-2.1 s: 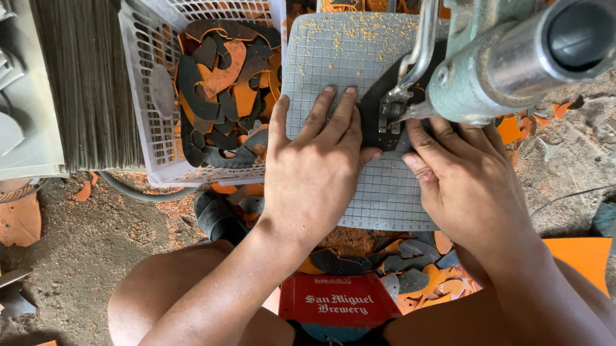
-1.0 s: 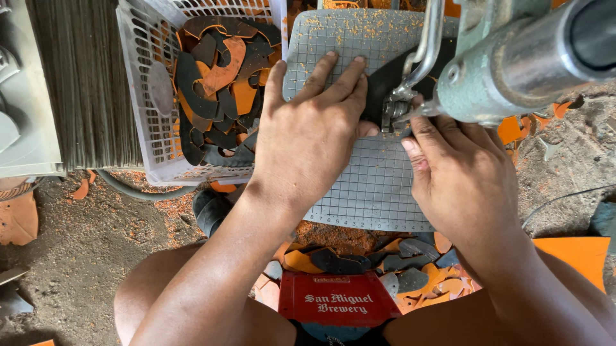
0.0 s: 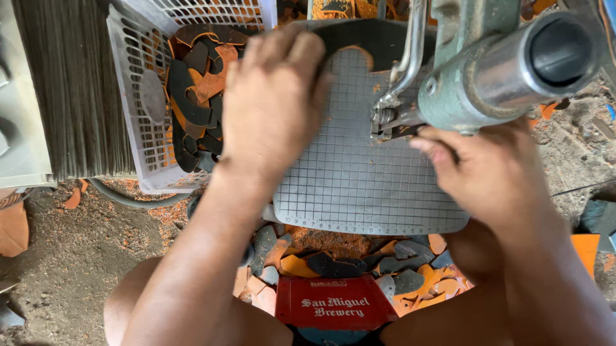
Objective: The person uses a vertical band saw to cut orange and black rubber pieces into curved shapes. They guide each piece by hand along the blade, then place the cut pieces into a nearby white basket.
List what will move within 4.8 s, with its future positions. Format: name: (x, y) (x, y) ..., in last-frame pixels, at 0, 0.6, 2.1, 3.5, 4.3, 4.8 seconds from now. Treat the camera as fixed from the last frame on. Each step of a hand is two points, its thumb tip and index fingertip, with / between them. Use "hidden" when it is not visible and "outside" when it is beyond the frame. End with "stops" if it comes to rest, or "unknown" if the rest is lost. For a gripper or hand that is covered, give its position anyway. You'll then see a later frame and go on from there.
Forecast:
curved black rubber piece with orange back: (371, 37) hidden (212, 36) stops
black rubber piece with holes: hidden hidden (346, 195) (363, 168) (367, 162) (357, 151)
left hand: (327, 83)/(308, 52) (149, 136)/(113, 123) (314, 244)/(313, 221) (306, 189)/(326, 169) (324, 179)/(313, 156) (319, 165)/(314, 133)
right hand: (424, 141)/(423, 130) (359, 227)/(363, 204) (391, 200)/(386, 174) (381, 254)/(388, 178) (414, 198)/(405, 178) (402, 190)/(397, 175)

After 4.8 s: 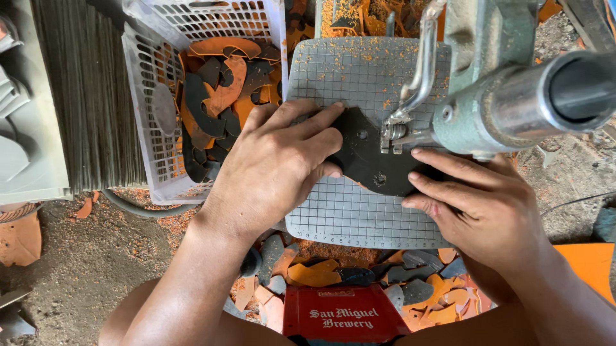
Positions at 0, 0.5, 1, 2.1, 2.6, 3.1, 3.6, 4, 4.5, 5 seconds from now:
black rubber piece with holes: (375, 161) (380, 159) (386, 159) (390, 155) (383, 158) (381, 157) (387, 147) (387, 138) (385, 133) (381, 129)
left hand: (337, 176)/(332, 144) (341, 181)/(328, 157) (355, 194)/(335, 166) (380, 197)/(359, 177) (334, 213)/(332, 170) (356, 220)/(340, 181) (377, 220)/(350, 193) (392, 216)/(364, 183) (406, 208)/(371, 182) (354, 224)/(351, 166)
right hand: (421, 200)/(416, 185) (434, 180)/(424, 169) (433, 166)/(451, 143) (460, 112)/(473, 99) (405, 194)/(419, 160) (407, 175)/(420, 146) (413, 159)/(417, 136) (415, 148)/(414, 128) (419, 144)/(411, 109) (377, 212)/(406, 188)

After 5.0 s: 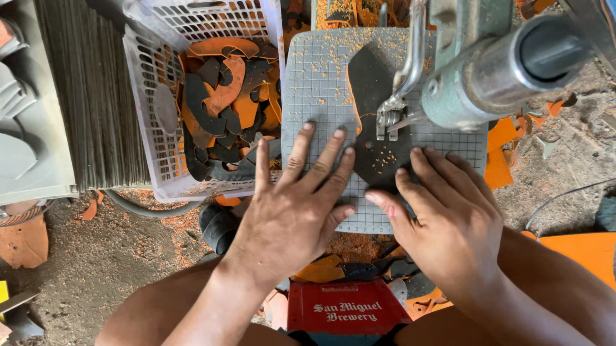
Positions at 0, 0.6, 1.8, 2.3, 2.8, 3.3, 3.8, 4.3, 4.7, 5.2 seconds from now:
black rubber piece with holes: (377, 115) (375, 112) (365, 102) (360, 99) (356, 94) (349, 92) (341, 89) (329, 58) (230, 64) (208, 85)
left hand: (354, 208)/(349, 153) (358, 196)/(356, 151) (362, 190)/(360, 147) (362, 185)/(360, 143) (364, 177)/(360, 138) (367, 176)/(360, 136) (363, 168)/(357, 131) (341, 130)/(349, 95) (231, 107)/(166, 39) (193, 163)/(162, 142)
right hand: (376, 196)/(403, 172) (390, 186)/(404, 159) (413, 158)/(411, 136) (413, 149)/(413, 128) (425, 142)/(414, 136) (431, 126)/(436, 100) (426, 119)/(419, 99) (428, 70)/(430, 39) (519, 54)/(538, 23) (322, 253)/(315, 239)

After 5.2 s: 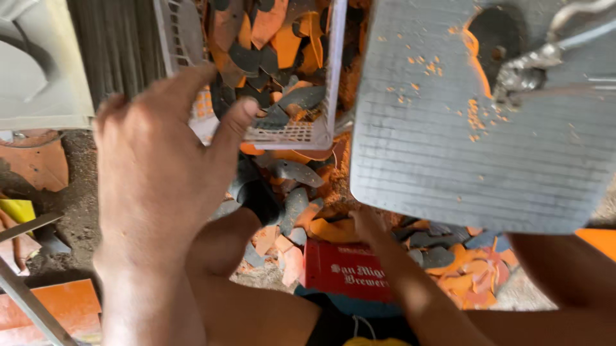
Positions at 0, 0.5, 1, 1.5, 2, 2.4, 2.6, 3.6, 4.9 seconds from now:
curved black rubber piece: hidden hidden (438, 262) (547, 152) (504, 156) (499, 139) (501, 136) (509, 124) (501, 100)
left hand: (249, 110)/(209, 75) (268, 125)/(225, 87) (296, 133)/(255, 98) (452, 248)/(465, 192) (443, 205)/(455, 164) (460, 184)/(460, 158) (462, 180)/(461, 154) (451, 148)/(444, 113) (447, 74)/(420, 24)
right hand: (351, 217)/(345, 201) (368, 232)/(372, 206) (500, 281)/(483, 244) (551, 236)/(576, 199) (540, 189)/(537, 147) (556, 153)/(553, 119) (548, 155)/(562, 113) (540, 152)/(561, 119) (480, 152)/(535, 131)

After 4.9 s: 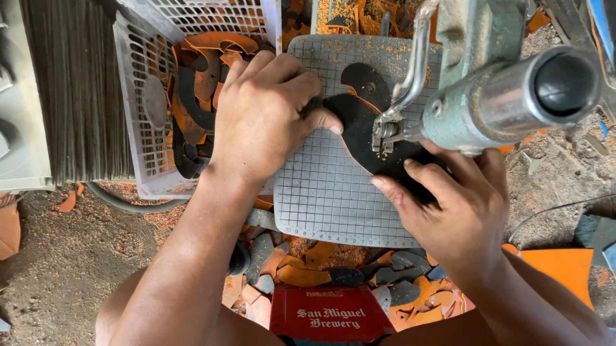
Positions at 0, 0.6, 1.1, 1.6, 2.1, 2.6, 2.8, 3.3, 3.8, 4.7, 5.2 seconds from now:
curved black rubber piece: (380, 146) (387, 148) (385, 147) (386, 140) (387, 137) (385, 138) (386, 133) (387, 130) (389, 122) (391, 113) (391, 108)
left hand: (338, 129)/(312, 95) (364, 203)/(349, 155) (359, 183)/(348, 138) (365, 168)/(351, 119) (360, 151)/(355, 102) (358, 141)/(362, 94) (364, 146)/(350, 104) (387, 195)/(351, 165) (378, 189)/(348, 156) (366, 174)/(347, 138) (362, 165)/(350, 122)
right hand: (376, 186)/(410, 167) (444, 197)/(430, 183) (411, 217)/(416, 186) (385, 217)/(398, 181) (368, 211)/(386, 179) (354, 203)/(380, 169) (361, 211)/(389, 163) (407, 188)/(406, 153) (404, 187)/(405, 150) (405, 172)/(405, 140) (403, 168)/(406, 141)

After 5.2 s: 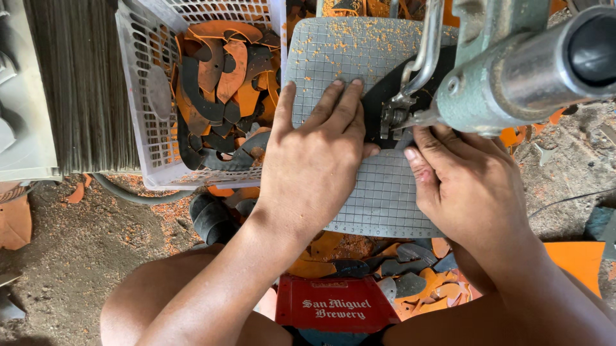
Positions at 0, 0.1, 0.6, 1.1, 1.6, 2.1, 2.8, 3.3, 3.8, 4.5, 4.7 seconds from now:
curved black rubber piece: (399, 94) (399, 93) (401, 85) (406, 75) (390, 44) (190, 96) (198, 87) stops
curved orange rubber piece: hidden hidden hidden hidden (321, 245) (321, 245) (292, 243) (368, 192) (375, 152) (374, 142) (376, 142)
left hand: (371, 151)/(358, 107) (370, 150)/(359, 104) (369, 139)/(359, 100) (369, 131)/(374, 81) (359, 98)/(339, 63) (160, 117)/(113, 104) (187, 147)/(162, 128) (323, 216)/(327, 172) (331, 171)/(330, 137) (339, 163)/(332, 133) (344, 167)/(333, 138)
right hand: (413, 154)/(416, 126) (413, 153)/(416, 126) (414, 144)/(416, 122) (414, 137)/(418, 101) (419, 130)/(426, 99) (457, 139)/(465, 117) (312, 245)/(303, 222) (382, 226)/(409, 168) (419, 194)/(410, 174) (414, 182)/(415, 168) (428, 172)/(422, 160)

